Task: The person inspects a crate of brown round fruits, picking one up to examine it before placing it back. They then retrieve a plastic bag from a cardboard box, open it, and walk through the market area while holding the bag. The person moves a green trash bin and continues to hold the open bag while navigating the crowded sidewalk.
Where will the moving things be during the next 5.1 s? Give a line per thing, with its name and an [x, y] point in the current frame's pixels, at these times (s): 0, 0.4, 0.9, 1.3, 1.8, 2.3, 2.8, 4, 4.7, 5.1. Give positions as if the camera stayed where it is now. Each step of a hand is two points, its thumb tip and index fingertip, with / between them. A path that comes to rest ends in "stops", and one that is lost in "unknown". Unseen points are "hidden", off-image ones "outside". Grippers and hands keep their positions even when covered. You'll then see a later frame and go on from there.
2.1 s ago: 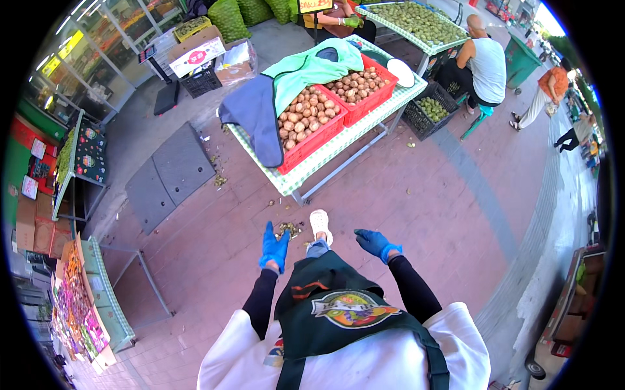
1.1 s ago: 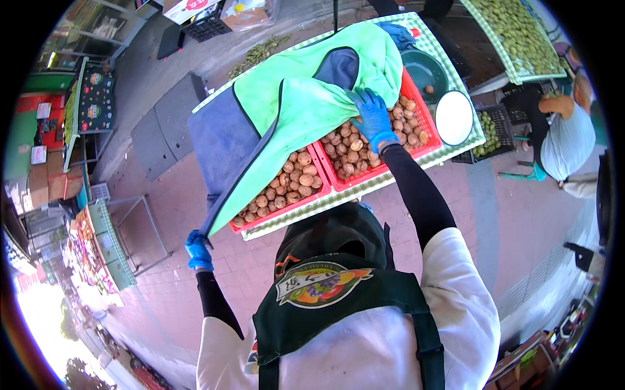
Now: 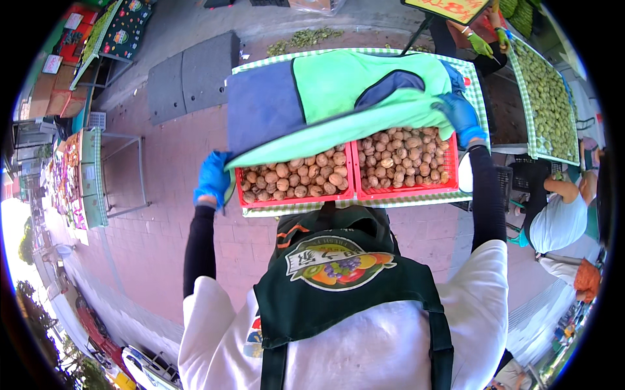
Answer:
green and navy cloth: [327, 102] [319, 95] [336, 124] [334, 122] [343, 125] [357, 123] [347, 119] [379, 112] [366, 109] [370, 108]
left hand: [228, 171]/[231, 159] [203, 158]/[206, 147] [243, 213]/[242, 209] [239, 203]/[246, 210] [250, 213]/[253, 213] [205, 180]/[218, 180] [224, 115]/[223, 109] [298, 149]/[301, 130] [297, 140]/[300, 132] [291, 145]/[296, 139]
right hand: [430, 111]/[433, 103] [479, 101]/[473, 90] [446, 152]/[435, 145] [426, 149]/[439, 131] [458, 128]/[453, 117] [481, 132]/[474, 122] [444, 172]/[441, 156] [446, 179]/[442, 171] [437, 171]/[439, 164] [438, 168]/[438, 165]

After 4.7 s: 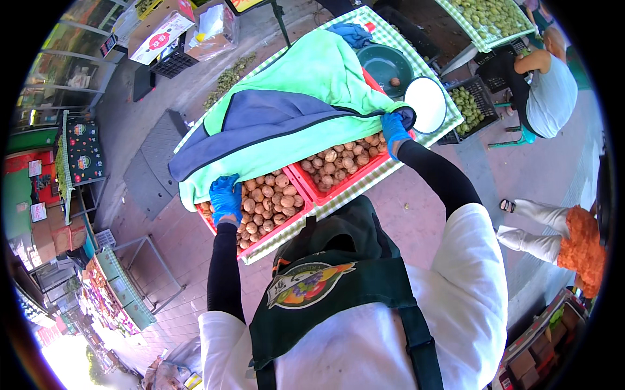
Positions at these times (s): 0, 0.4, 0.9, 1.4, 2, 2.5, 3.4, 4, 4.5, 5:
cracked brown walnut: hidden hidden [400, 137] [317, 193] [304, 224] [309, 228] [309, 226] [315, 226] [318, 238] [321, 243]
left hand: [239, 185]/[237, 177] [236, 193]/[236, 185] [260, 195]/[256, 180] [335, 210]/[322, 176] [309, 227]/[306, 204] [324, 241]/[313, 213] [327, 240]/[317, 210] [327, 246]/[322, 216] [322, 250]/[330, 226] [323, 248]/[330, 239]
right hand: [389, 127]/[388, 120] [386, 126]/[386, 122] [405, 146]/[402, 138] [334, 201]/[333, 188] [312, 226]/[311, 213] [322, 239]/[321, 225] [324, 235]/[323, 219] [342, 219]/[344, 207] [325, 248]/[320, 235] [328, 253]/[326, 239]

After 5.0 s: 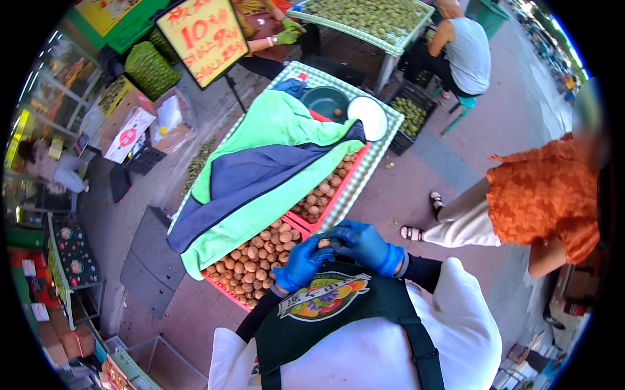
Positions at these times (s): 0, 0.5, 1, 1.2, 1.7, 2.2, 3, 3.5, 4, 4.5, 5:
cracked brown walnut: [325, 244] [326, 231] [326, 235] [328, 233] [346, 206] [390, 181] [398, 197] [348, 222] [322, 239] [302, 245] [304, 258]
left hand: [328, 249]/[332, 242] [328, 243]/[329, 229] [329, 243]/[328, 227] [327, 242]/[327, 226] [353, 214]/[357, 194] [411, 183]/[414, 172] [417, 210]/[425, 184] [352, 231]/[345, 208] [315, 254]/[303, 236] [292, 256]/[288, 242] [295, 263]/[296, 253]
right hand: [334, 247]/[328, 235] [337, 228]/[334, 218] [334, 235]/[327, 223] [335, 225]/[329, 219] [373, 201]/[367, 196] [411, 224]/[405, 219] [430, 200]/[432, 189] [355, 221]/[352, 210] [316, 241]/[314, 235] [316, 248]/[307, 238] [303, 264]/[298, 258]

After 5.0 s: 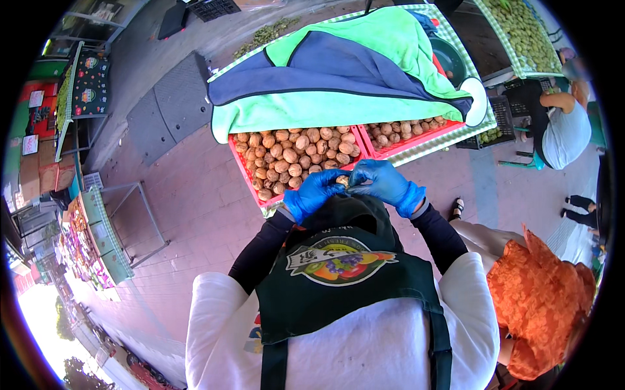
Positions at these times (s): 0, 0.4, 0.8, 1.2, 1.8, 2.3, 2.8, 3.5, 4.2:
cracked brown walnut: [343, 181] [349, 196] [344, 188] [345, 189] [338, 176] [334, 155] [317, 156] stops
left hand: [344, 186]/[349, 176] [351, 201]/[353, 191] [346, 196]/[348, 179] [345, 197]/[350, 178] [339, 183]/[338, 166] [321, 159]/[319, 145] [231, 147]/[217, 134] [206, 147]/[204, 148] [227, 179]/[223, 171]
right hand: [355, 194]/[353, 184] [359, 205]/[360, 194] [358, 186]/[354, 181] [353, 185]/[347, 180] [360, 178]/[353, 173] [330, 165]/[333, 147] [317, 166]/[319, 145] [449, 124]/[456, 106] [445, 111]/[447, 107]

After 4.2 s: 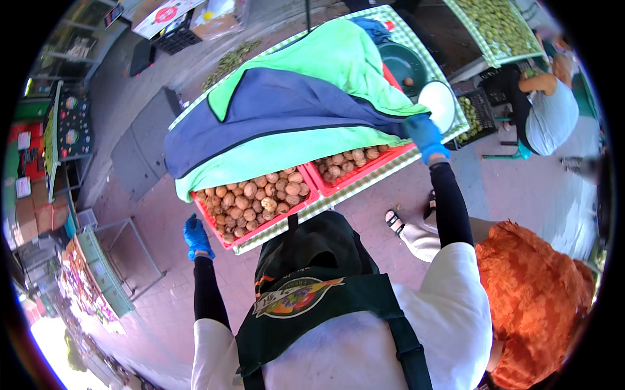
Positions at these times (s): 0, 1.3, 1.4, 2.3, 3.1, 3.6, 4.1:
green and navy cloth: [291, 107] [241, 125] stops
left hand: [199, 220]/[195, 213] [222, 286]/[225, 286] [217, 294]/[221, 294] [126, 207]/[129, 202] [108, 170]/[112, 167] [91, 129]/[96, 126] [90, 104]/[94, 110]
right hand: [408, 128]/[410, 123] [240, 270]/[233, 264] [220, 284]/[214, 280] [143, 218]/[140, 210] [91, 165]/[98, 159] [97, 133]/[98, 131] [87, 110]/[92, 109]

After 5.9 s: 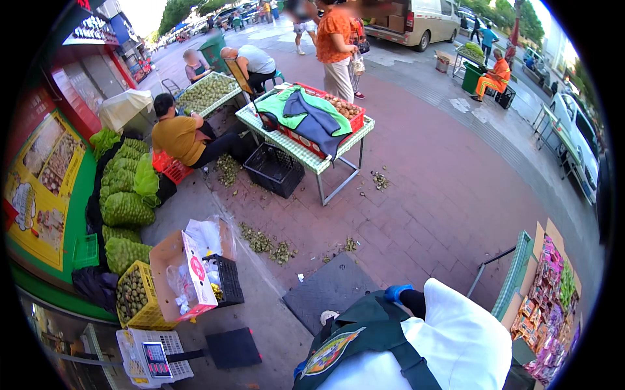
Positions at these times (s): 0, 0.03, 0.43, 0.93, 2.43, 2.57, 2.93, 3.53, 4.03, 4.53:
left hand: [306, 356]/[307, 361] [306, 355]/[306, 360] [320, 349]/[322, 355] [325, 341]/[324, 345] [357, 191]/[353, 195] [334, 112]/[329, 113] [379, 195]/[378, 192] [379, 213]/[377, 219] [399, 222]/[396, 229] [404, 232]/[402, 237]
right hand: [382, 296]/[385, 294] [379, 299]/[382, 297] [380, 304]/[379, 302] [436, 329]/[437, 328] [461, 276]/[459, 278] [458, 266]/[457, 270] [439, 214]/[438, 216] [440, 194]/[439, 197] [441, 199]/[442, 203] [439, 194]/[438, 197]

